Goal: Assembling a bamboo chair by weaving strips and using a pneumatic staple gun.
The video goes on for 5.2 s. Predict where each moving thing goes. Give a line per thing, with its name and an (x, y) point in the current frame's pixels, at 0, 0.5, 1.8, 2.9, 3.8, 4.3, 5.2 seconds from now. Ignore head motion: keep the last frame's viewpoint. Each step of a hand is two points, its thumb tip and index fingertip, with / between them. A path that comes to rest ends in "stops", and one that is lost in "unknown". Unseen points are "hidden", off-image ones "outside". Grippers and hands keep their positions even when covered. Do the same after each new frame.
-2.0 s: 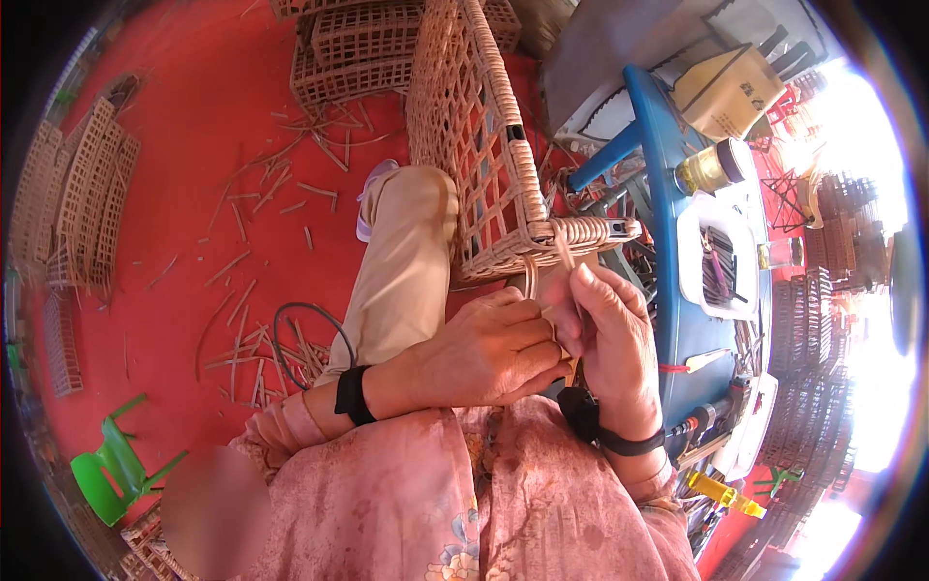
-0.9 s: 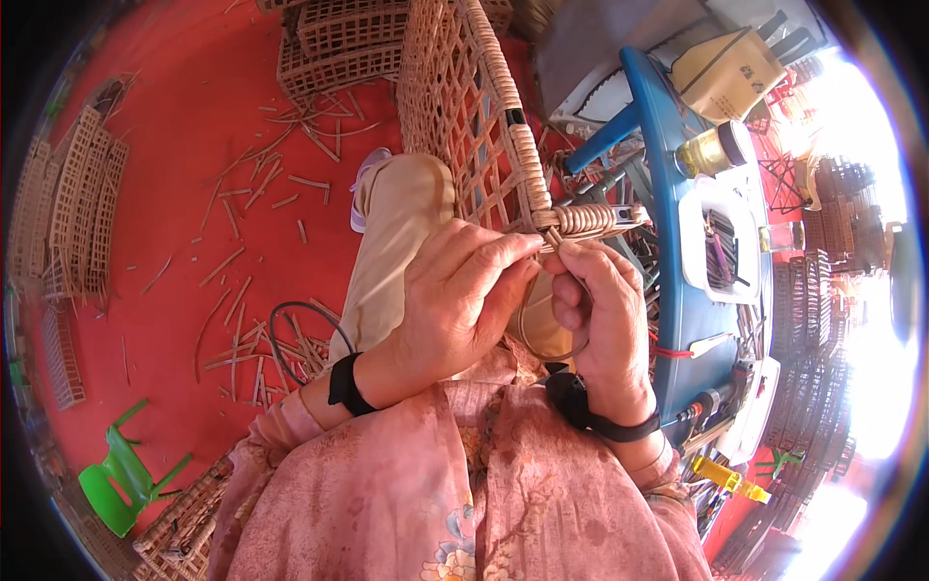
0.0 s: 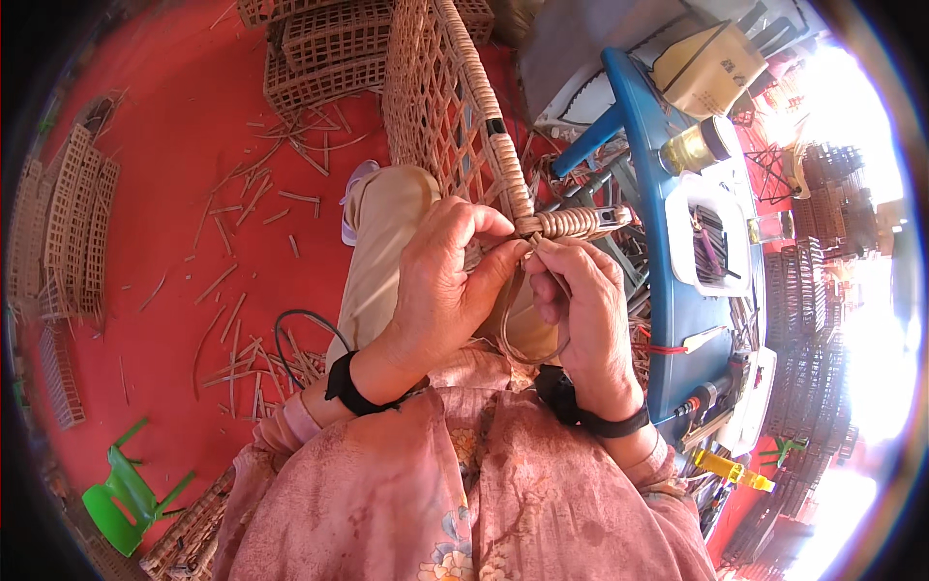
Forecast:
woven wicker basket frame: (456, 131) (451, 132) (450, 131) hidden (456, 141) (459, 132) (465, 151)
pair of tan weaving strips: (515, 349) (505, 346) (521, 347) (530, 342) (543, 345) (533, 330) (523, 102)
right hand: (548, 244)/(533, 266) (557, 240)/(545, 257) (562, 226)/(543, 254) (555, 231)/(541, 252) (560, 230)/(546, 255) (547, 231)/(541, 254) (523, 271)/(514, 251)

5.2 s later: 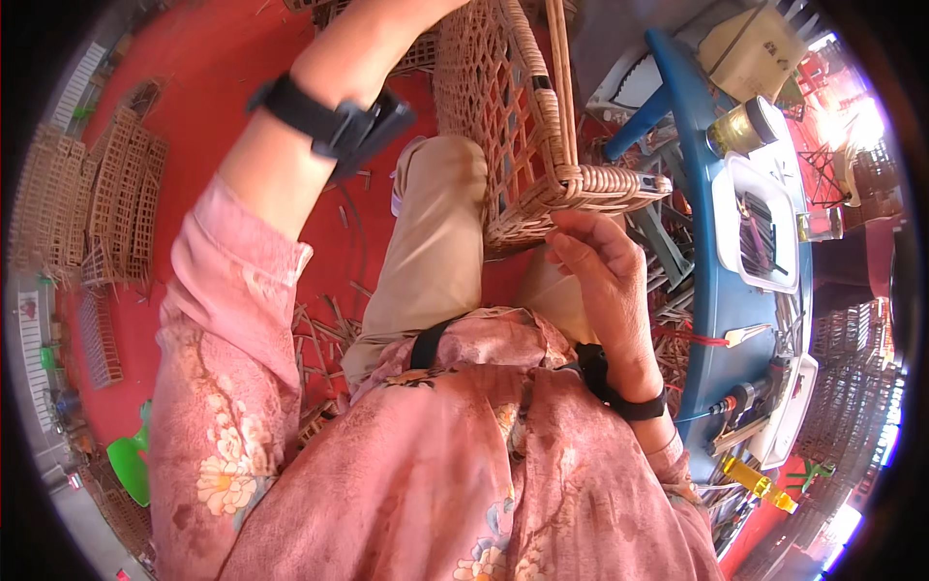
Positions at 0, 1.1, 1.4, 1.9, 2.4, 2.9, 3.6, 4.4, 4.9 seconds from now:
woven wicker basket frame: (511, 119) (518, 110) (512, 119) (511, 120) (504, 123) (515, 114) (498, 91) (513, 91) (513, 91)
pair of tan weaving strips: (562, 73) (559, 92) (559, 92) (559, 92) (559, 92) (559, 92) (525, 39) (478, 44) (494, 29)
left hand: outside (531, 215)/(515, 187) (525, 234)/(498, 204) (516, 236)/(505, 213) (506, 241)/(491, 204) (499, 236)/(490, 206) (570, 214)/(536, 162) (537, 129)/(532, 128) (536, 125)/(533, 126)
right hand: (563, 238)/(557, 219) (558, 171)/(585, 162) (542, 172)/(585, 184) (546, 168)/(584, 188) (533, 173)/(580, 183) (581, 137)/(581, 162) (552, 111)/(561, 106) (732, 253)/(746, 236) (755, 236)/(757, 242)

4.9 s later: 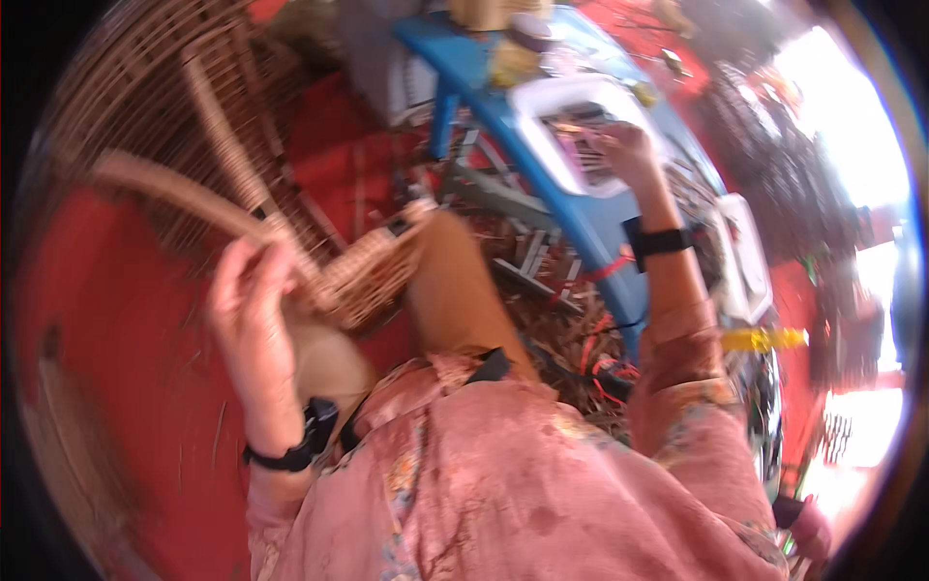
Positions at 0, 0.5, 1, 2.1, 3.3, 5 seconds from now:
pair of tan weaving strips: (196, 196) (250, 177) (165, 211) (279, 129) (241, 164) (146, 231)
pink-handled cutters: (584, 137) (611, 124) (284, 152) (351, 273) (393, 278) (453, 194)
left hand: (279, 246)/(282, 243) (303, 225)/(303, 227) (179, 211)/(305, 140) (323, 204)/(330, 218) (299, 221)/(320, 217) (163, 232)/(196, 197)
right hand: (592, 138)/(599, 140) (607, 118)/(618, 120) (589, 131)/(486, 107) (394, 287)/(394, 292) (436, 330)/(422, 234) (446, 252)/(476, 177)

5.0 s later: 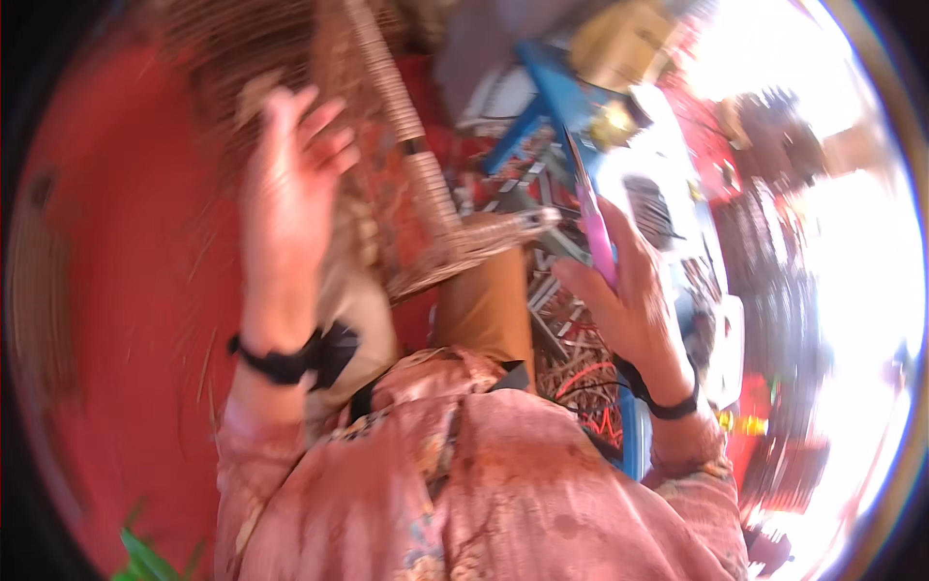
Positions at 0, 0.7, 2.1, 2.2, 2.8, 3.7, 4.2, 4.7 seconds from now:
woven wicker basket frame: (399, 163) (399, 163) (403, 148) (402, 149) (414, 122) (434, 186) stops
pink-handled cutters: (592, 218) (653, 214) stops
metal weaving tool with red cord: hidden (647, 301) (538, 122) (505, 129) (444, 199) (584, 219) (549, 292) (557, 305)
left hand: (286, 107)/(327, 95) (429, 233)/(419, 208) (442, 266)/(419, 269) (442, 266)/(419, 270) (378, 283)/(353, 299) (452, 305)/(435, 312) (458, 311)/(441, 317) (455, 316)/(445, 319)
right hand: (564, 261)/(599, 211) (684, 241)/(700, 237) (541, 196)/(526, 190) (523, 201)/(509, 194) (477, 235)/(477, 231) (575, 246)/(571, 249) (589, 349)/(582, 298) (614, 337)/(593, 310)

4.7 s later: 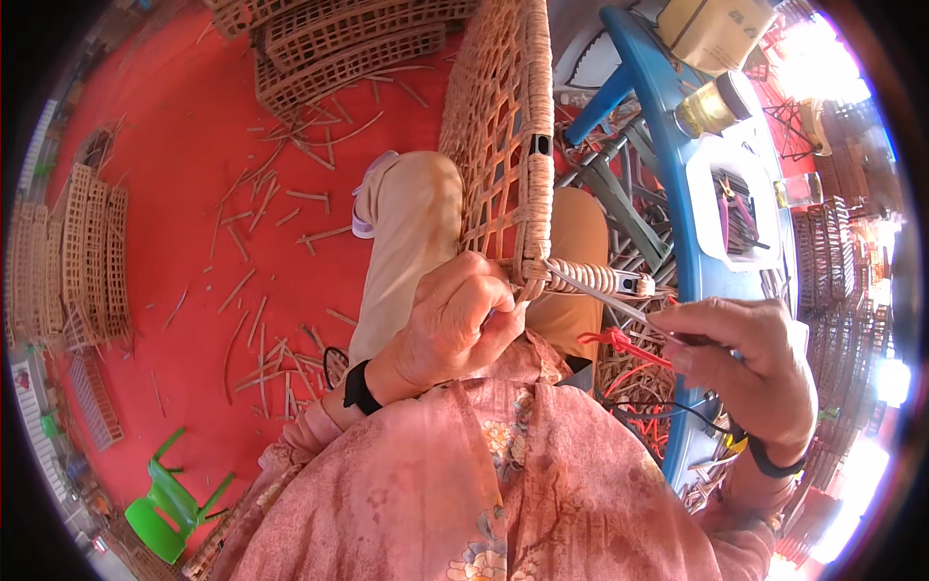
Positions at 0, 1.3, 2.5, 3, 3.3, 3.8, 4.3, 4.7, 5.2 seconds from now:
woven wicker basket frame: (511, 153) (516, 153) (498, 143) (486, 140) (484, 140) (483, 143) (493, 143) (496, 148) (501, 149)
metal weaving tool with red cord: (627, 309) (628, 312) (584, 305) (568, 283) (580, 284) (590, 283) (594, 294) (593, 297) (610, 334)
left hand: (513, 298)/(500, 303) (519, 305)/(508, 308) (514, 290)/(498, 296) (515, 284)/(497, 288) (517, 282)/(500, 286) (519, 284)/(524, 237) (530, 290)/(526, 246) (547, 281)/(515, 274) (549, 269)/(514, 283)
right hand: (682, 356)/(666, 320) (690, 366)/(673, 331) (616, 379)/(610, 321) (606, 363)/(591, 298) (625, 352)/(604, 295) (626, 367)/(602, 289) (612, 367)/(600, 287) (615, 365)/(598, 289) (648, 428)/(635, 343)

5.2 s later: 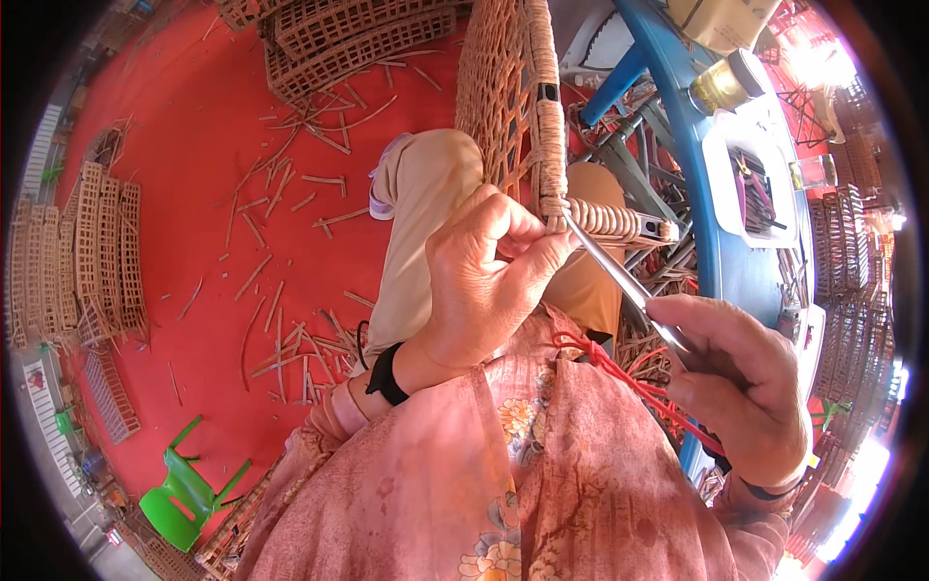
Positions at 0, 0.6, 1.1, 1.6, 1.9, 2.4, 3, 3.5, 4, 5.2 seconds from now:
metal weaving tool with red cord: (636, 293) (665, 231) (658, 261) (664, 250) (661, 252) (634, 264) (631, 274) (649, 266) (660, 254) (690, 225)
left hand: (571, 234)/(536, 247) (586, 237)/(535, 225) (589, 248)/(536, 217) (586, 250)/(538, 224) (586, 248)/(534, 220) (588, 252)/(530, 211) (592, 245)/(545, 207) (591, 240)/(548, 206) (589, 248)/(547, 212) (592, 248)/(548, 218)
right hand: (676, 395)/(660, 307) (696, 308)/(683, 264) (702, 328)/(686, 257) (723, 313)/(691, 245) (705, 323)/(678, 258) (653, 331)/(653, 263) (642, 343)/(651, 279) (677, 329)/(670, 273) (702, 319)/(687, 264) (741, 266)/(709, 239)

